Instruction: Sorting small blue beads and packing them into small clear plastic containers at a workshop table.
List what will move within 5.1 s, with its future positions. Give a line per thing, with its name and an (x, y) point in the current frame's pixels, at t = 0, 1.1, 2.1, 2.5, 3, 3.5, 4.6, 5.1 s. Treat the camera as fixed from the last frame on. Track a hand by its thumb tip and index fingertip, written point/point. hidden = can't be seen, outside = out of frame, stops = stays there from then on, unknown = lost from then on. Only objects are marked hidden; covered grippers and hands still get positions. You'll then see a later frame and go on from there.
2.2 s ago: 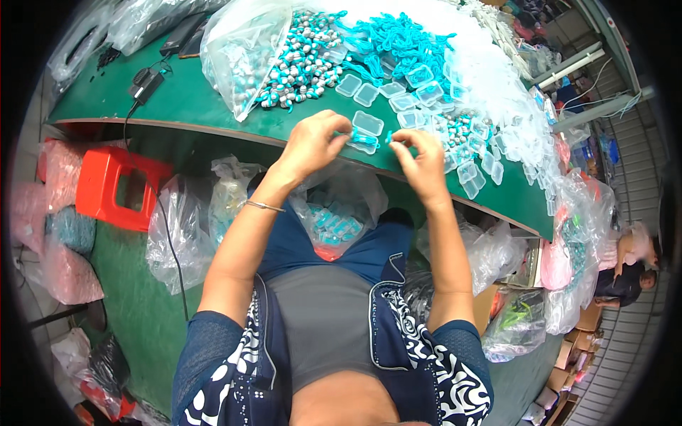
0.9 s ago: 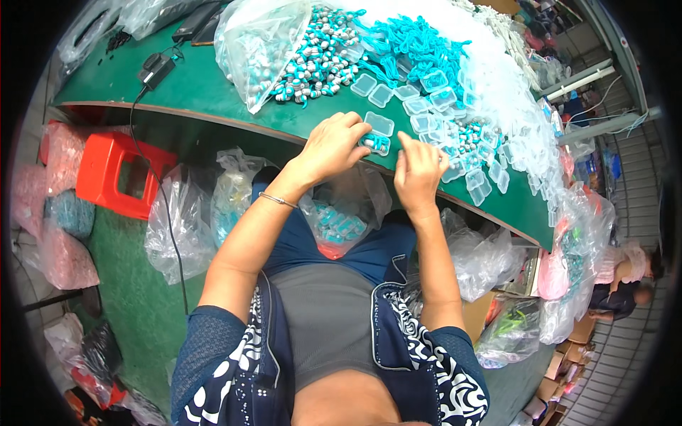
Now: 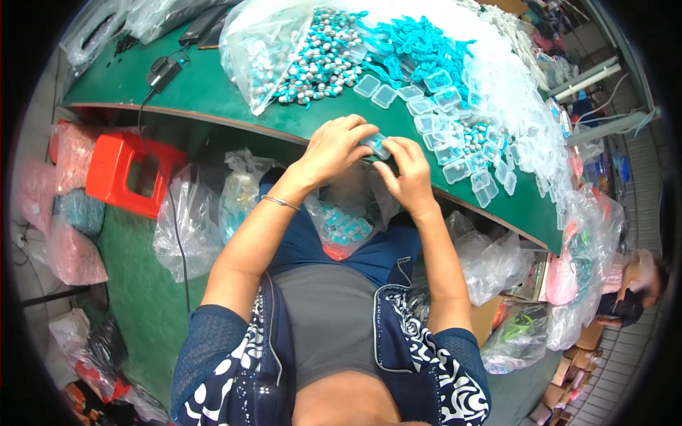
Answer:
clear hinged plastic case: (452, 163) (448, 161) (417, 152) (383, 135) (378, 129) stops
left hand: (368, 149)/(376, 126) (360, 213)/(357, 203) (389, 161)/(397, 154) (380, 159)/(384, 148) (368, 151)/(367, 143) (375, 155)/(376, 131) (365, 145)/(368, 118) (358, 140)/(373, 108)
right hand: (380, 163)/(386, 142) (436, 170)/(464, 142) (452, 169)/(457, 158) (440, 161)/(445, 156) (432, 161)/(434, 159) (428, 118)/(427, 112) (392, 154)/(395, 141) (390, 143)/(393, 131)

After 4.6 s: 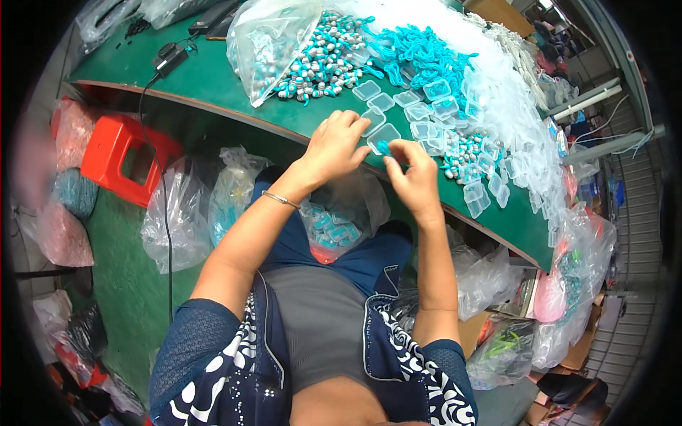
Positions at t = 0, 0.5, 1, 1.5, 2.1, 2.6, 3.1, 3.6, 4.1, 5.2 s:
small turquoise cord bundle: (384, 147) (387, 137) (371, 135) (373, 140) (377, 150) (370, 145) (375, 149) stops
left hand: (362, 148)/(367, 121) (355, 142)/(373, 112) (370, 160)/(364, 129) (370, 162)/(370, 128) (369, 160)/(371, 131) (364, 160)/(366, 132) (309, 109)/(303, 104) (312, 114)/(309, 109) stops
right hand: (388, 158)/(391, 146) (387, 148)/(391, 136) (373, 147)/(377, 139) (382, 149)/(383, 139) (389, 157)/(391, 145) (376, 153)/(373, 141) (395, 158)/(394, 149) (402, 158)/(399, 151) (427, 161)/(426, 154) (430, 168)/(434, 162)

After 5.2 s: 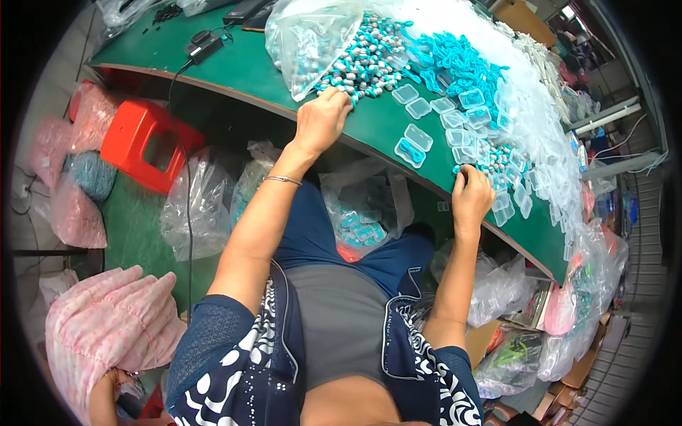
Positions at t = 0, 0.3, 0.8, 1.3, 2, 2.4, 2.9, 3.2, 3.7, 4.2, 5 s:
clear hinged plastic case: (413, 146) (413, 146) (413, 146) (414, 142) (413, 146) (414, 153) (399, 161) (382, 209) hidden hidden hidden
clear hinged plastic case: (411, 101) (411, 101) (411, 101) (411, 101) (411, 101) (411, 101) (411, 101) (406, 101) (415, 140) stops
blue and grey bead: (351, 101) (355, 111) (377, 123) hidden hidden hidden hidden hidden hidden hidden hidden
blue and grey bead: (457, 169) (453, 171) (446, 173) (417, 154) hidden hidden hidden hidden hidden hidden hidden
left hand: (349, 108)/(347, 104) (350, 117)/(349, 110) (368, 129)/(369, 122) (398, 149)/(403, 142) (397, 161)/(406, 137) (406, 158)/(409, 140) (395, 170)/(388, 156) (378, 216)/(373, 207) (390, 180)/(392, 174) (399, 156)/(401, 141) (402, 157)/(405, 136)
right hand: (458, 173)/(462, 168) (454, 175)/(458, 173) (443, 180)/(447, 177) (418, 161)/(418, 158) (426, 145)/(429, 133) (415, 162)/(419, 148) (406, 122)/(413, 106) (405, 114)/(414, 101) (435, 136)/(435, 135) (432, 125)/(433, 124) (435, 131)/(437, 120)

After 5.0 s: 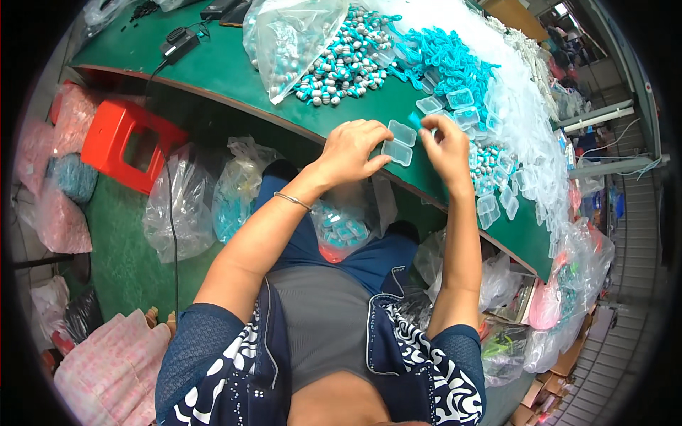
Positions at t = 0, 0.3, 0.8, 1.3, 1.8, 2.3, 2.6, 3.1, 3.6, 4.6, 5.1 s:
small turquoise cord bundle: (416, 121) (391, 143) (396, 145) (397, 149) stops
blue and grey bead: hidden hidden hidden hidden hidden hidden hidden (451, 150) (438, 159) (405, 150) hidden
left hand: (386, 159)/(389, 139) (386, 158)/(391, 131) (384, 153)/(389, 134) (361, 89)/(361, 85) (370, 121)/(368, 114) (362, 129)/(362, 123) (362, 129)/(361, 123) (365, 131)/(363, 125) (364, 137)/(364, 132) (386, 152)/(389, 146) (391, 156)/(395, 133)
right hand: (421, 132)/(424, 121) (399, 153)/(401, 146) (406, 150)/(407, 143) (432, 160)/(432, 155) (475, 175)/(475, 169) (446, 167)/(451, 164) (447, 160)/(454, 147) (444, 150)/(452, 136) (439, 165)/(438, 155) (404, 157)/(407, 152) (414, 140)/(414, 131)

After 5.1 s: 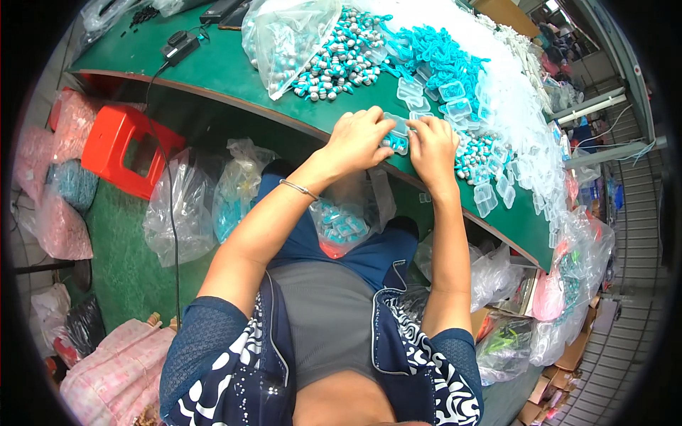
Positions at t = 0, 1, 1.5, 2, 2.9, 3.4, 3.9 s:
clear hinged plastic case: (396, 134) (386, 157) (367, 207) hidden hidden hidden hidden
clear hinged plastic case: (421, 118) (421, 118) (421, 118) (419, 129) (390, 142) (387, 142) (386, 136)
left hand: (387, 150)/(390, 127) (383, 160)/(377, 152) (363, 210)/(358, 201) (388, 166)/(391, 159) (383, 142)/(388, 124) (375, 152)/(389, 123) (377, 158)/(380, 125)
right hand: (409, 134)/(409, 125) (386, 166)/(389, 152) (412, 148)/(424, 108) (416, 136)/(423, 112) (404, 158)/(404, 149) (445, 130)/(445, 126) (394, 79)/(395, 75)

